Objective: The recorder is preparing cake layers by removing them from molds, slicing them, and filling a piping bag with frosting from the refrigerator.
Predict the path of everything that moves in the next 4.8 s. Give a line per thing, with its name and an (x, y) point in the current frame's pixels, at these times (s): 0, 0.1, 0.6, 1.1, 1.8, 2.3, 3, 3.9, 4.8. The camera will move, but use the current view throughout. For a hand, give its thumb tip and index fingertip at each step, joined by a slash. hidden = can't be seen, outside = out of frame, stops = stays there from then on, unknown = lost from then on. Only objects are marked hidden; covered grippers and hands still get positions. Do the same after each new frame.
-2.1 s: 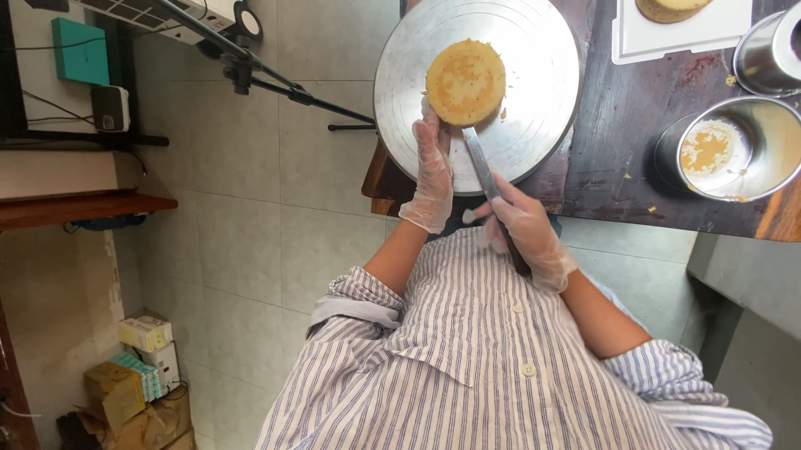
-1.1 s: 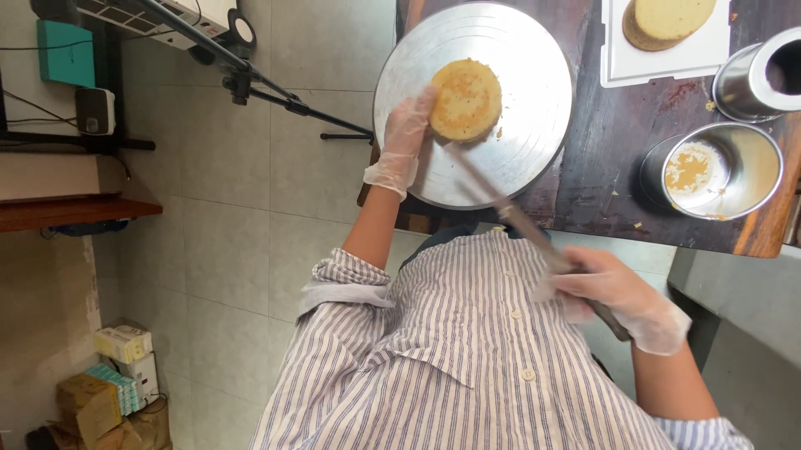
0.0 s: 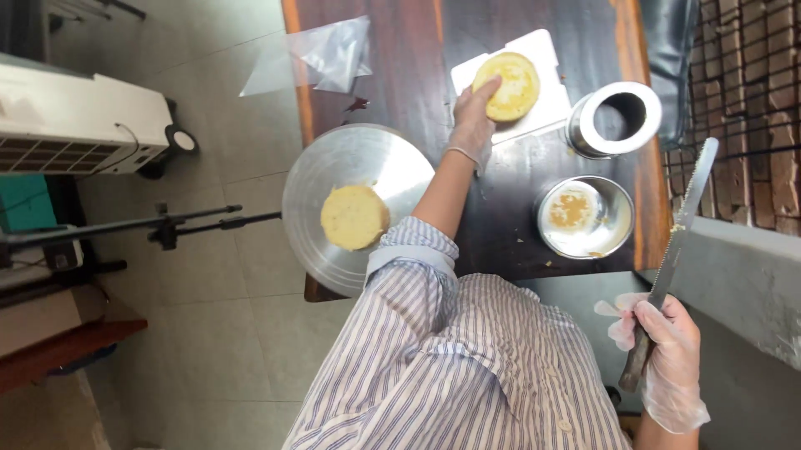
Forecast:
long serrated knife: (668, 265) (675, 262) (682, 251) (697, 230) (437, 223) (432, 229) (630, 283) (713, 108) (591, 56)
pale yellow cut cake layer: (354, 216) (354, 216) (354, 216) (354, 216) (357, 209) (359, 210) (590, 218) (579, 218) (579, 218)
left hand: (496, 77)/(495, 71) (497, 72)/(496, 67) (499, 65)/(493, 62) (392, 114)/(369, 82) (327, 215)/(329, 203) (346, 216)/(340, 204) (573, 221)/(560, 195) (480, 117)/(464, 102) (490, 115)/(475, 102)
right hand: (645, 305)/(635, 304) (651, 306)/(640, 304) (660, 291)/(652, 290) (668, 279)/(663, 279) (460, 248)/(450, 222) (459, 255)/(445, 230) (632, 313)/(635, 286) (664, 162)/(659, 149) (573, 95)/(573, 74)

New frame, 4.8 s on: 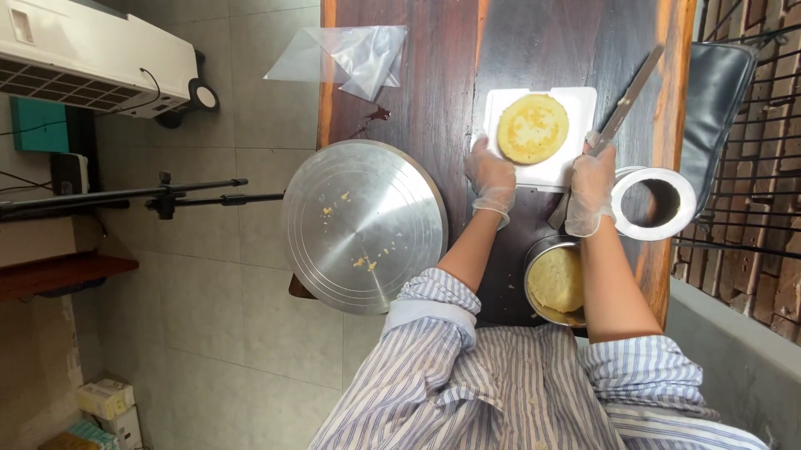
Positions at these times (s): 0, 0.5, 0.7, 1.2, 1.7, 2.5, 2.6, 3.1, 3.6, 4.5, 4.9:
long serrated knife: (613, 125) (614, 145) (616, 138) (462, 180) (390, 193) (372, 278) (371, 279) (368, 270) (365, 285) (374, 296) (374, 294)
yellow cake layer with golden top: (533, 127) (553, 127) (546, 123) (390, 170) (336, 204) (325, 222) (324, 222) (324, 222) (320, 236) (331, 248) (334, 247)
light brown cake layer stack: hidden (526, 152) (524, 156) (391, 213) (341, 237) hidden hidden hidden hidden hidden (335, 277)
white square cake board: (538, 139) (554, 144) (553, 142) (401, 193) (347, 223) (345, 241) (345, 240) (346, 241) (338, 242) (348, 258) (343, 254)
round metal cake turntable: (364, 226) (364, 226) (364, 226) (364, 226) (364, 226) (355, 246) (355, 245) (357, 242) (357, 245) (349, 252) (348, 250)
left hand: (501, 157)/(489, 140) (498, 163)/(498, 146) (495, 168)/(490, 142) (355, 221)/(347, 203) (322, 251)/(311, 237) (357, 246)/(308, 204) (354, 247)/(303, 203) (355, 255)/(277, 225) (335, 281)/(279, 257) (361, 279)/(269, 256) (363, 292)/(276, 268)
right hand: (586, 159)/(592, 137) (585, 174)/(603, 153) (585, 174)/(605, 136) (446, 227)/(455, 189) (392, 244)/(393, 216) (375, 309)/(380, 266) (373, 310)/(378, 267) (372, 301)/(376, 261) (369, 314)/(373, 275) (379, 324)/(384, 283) (379, 321)/(382, 281)

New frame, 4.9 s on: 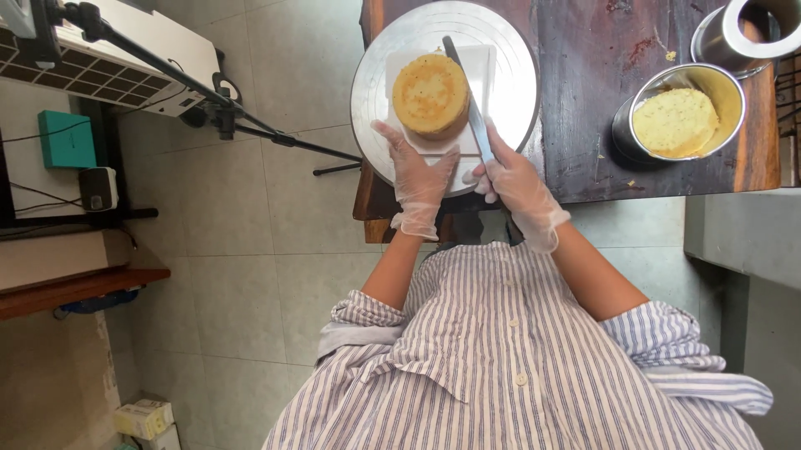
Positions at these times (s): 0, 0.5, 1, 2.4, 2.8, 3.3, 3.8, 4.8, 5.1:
long serrated knife: (481, 135) (492, 149) (502, 164) (485, 150) (476, 155) (467, 161) (452, 155) (423, 152) (409, 143)
yellow cake layer with golden top: (431, 93) (435, 92) (439, 90) (425, 82) (422, 85) (422, 82) (417, 81) (409, 78) (405, 79)
light brown cake layer stack: (432, 132) (438, 132) (441, 132) (429, 123) (428, 122) (427, 121) (426, 120) (419, 119) (419, 121)
white square cake board: (441, 100) (439, 101) (444, 104) (433, 96) (444, 96) (448, 95) (442, 100) (426, 94) (419, 91)
left hand: (459, 152)/(371, 127) (445, 158)/(414, 152) (466, 162)/(460, 149) (440, 133)/(371, 102) (457, 115)/(378, 85) (457, 105)/(381, 89) (388, 115)/(369, 87) (375, 134)/(375, 99) (367, 135)/(372, 103)
right hand: (489, 162)/(487, 121) (501, 182)/(499, 143) (517, 205)/(515, 165) (495, 180)/(491, 142) (489, 191)/(486, 153) (478, 194)/(473, 155) (464, 185)/(454, 150) (435, 180)/(425, 139) (419, 161)/(405, 140)

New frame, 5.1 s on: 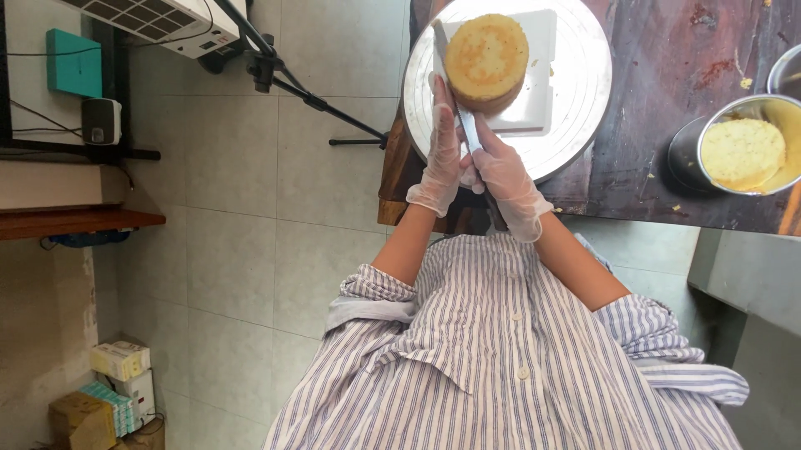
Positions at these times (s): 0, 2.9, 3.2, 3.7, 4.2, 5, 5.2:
long serrated knife: (468, 127) hidden hidden (711, 37) stops
yellow cake layer with golden top: (487, 56) (478, 115) (481, 109) (543, 54) outside outside outside
light brown cake layer stack: (488, 105) (483, 85) (519, 69) (590, 39) (678, 1) outside outside
white square cake board: (497, 72) (490, 90) (494, 95) (553, 59) outside outside outside
green and pink cloth: hidden outside outside (611, 51) outside outside outside
right hand: (475, 148)/(461, 123) outside outside outside outside outside outside

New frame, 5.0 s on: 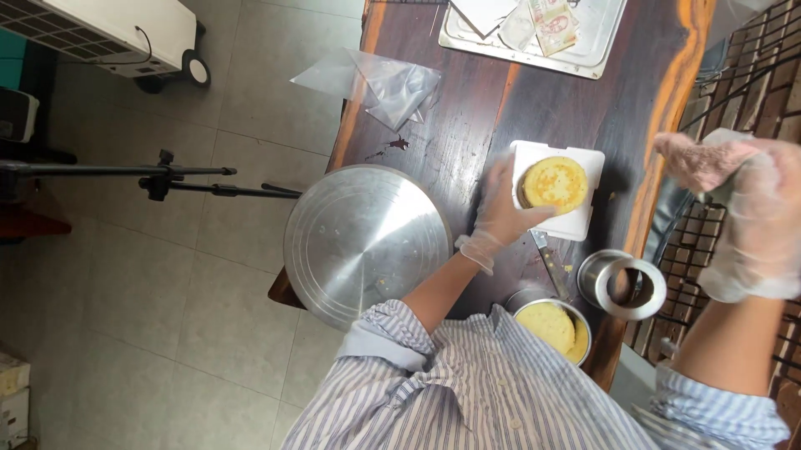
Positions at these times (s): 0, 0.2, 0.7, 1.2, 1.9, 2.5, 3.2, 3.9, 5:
yellow cake layer with golden top: (556, 184) (553, 186) (553, 186) (553, 186) (553, 186) (553, 186) (546, 188) (558, 186) (384, 243)
light brown cake layer stack: (524, 188) (525, 188) (527, 190) (529, 192) (529, 192) (529, 192) (529, 192) (525, 193) (355, 256)
white square cake board: (556, 190) (542, 195) (542, 195) (542, 195) (542, 195) (542, 195) (542, 195) (547, 192) (377, 243)
green and pink cloth: (707, 165) (648, 208) (446, 291) (365, 271) (370, 236) (364, 228) (359, 233) (323, 284) (323, 284)
left hand: (550, 218)/(511, 154) (581, 273)/(561, 164) (415, 337)/(393, 310) (329, 275)/(347, 265) (340, 227)/(305, 202) (377, 257)/(346, 228) (384, 267)/(357, 242) (505, 213)/(497, 201) (355, 291)/(350, 275)
right hand: (747, 162)/(716, 163) (730, 201)/(689, 197) (454, 291)/(440, 287) (376, 287)/(376, 266) (407, 217)/(415, 196) (507, 220)/(532, 143) (524, 218)/(541, 165) (596, 189)/(588, 191) (425, 226)/(429, 208)

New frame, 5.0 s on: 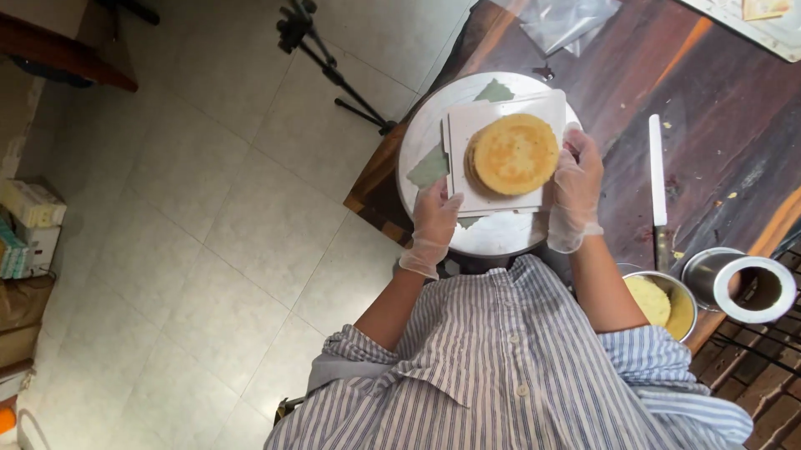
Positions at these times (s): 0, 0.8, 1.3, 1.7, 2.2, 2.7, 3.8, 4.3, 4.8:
yellow cake layer with golden top: (516, 154) (488, 155) (569, 229) (655, 336) (610, 272) (577, 249) stops
white square cake board: (503, 154) (484, 153) (481, 166) stops
left hand: (463, 196)/(460, 180) (460, 184)/(455, 157) (528, 237)/(540, 205) (586, 320)/(602, 309) (597, 258)/(596, 249) (566, 248)/(566, 245) (327, 225)/(319, 239) (236, 160)/(236, 170) (240, 92)/(248, 96)
right hand: (564, 149)/(572, 133) (511, 149)/(505, 164) (583, 234)/(596, 197) (667, 338)/(673, 318) (625, 270)/(627, 252) (587, 231)/(602, 214) (540, 226)/(535, 228) (381, 232)/(368, 246) (302, 143)/(305, 154)

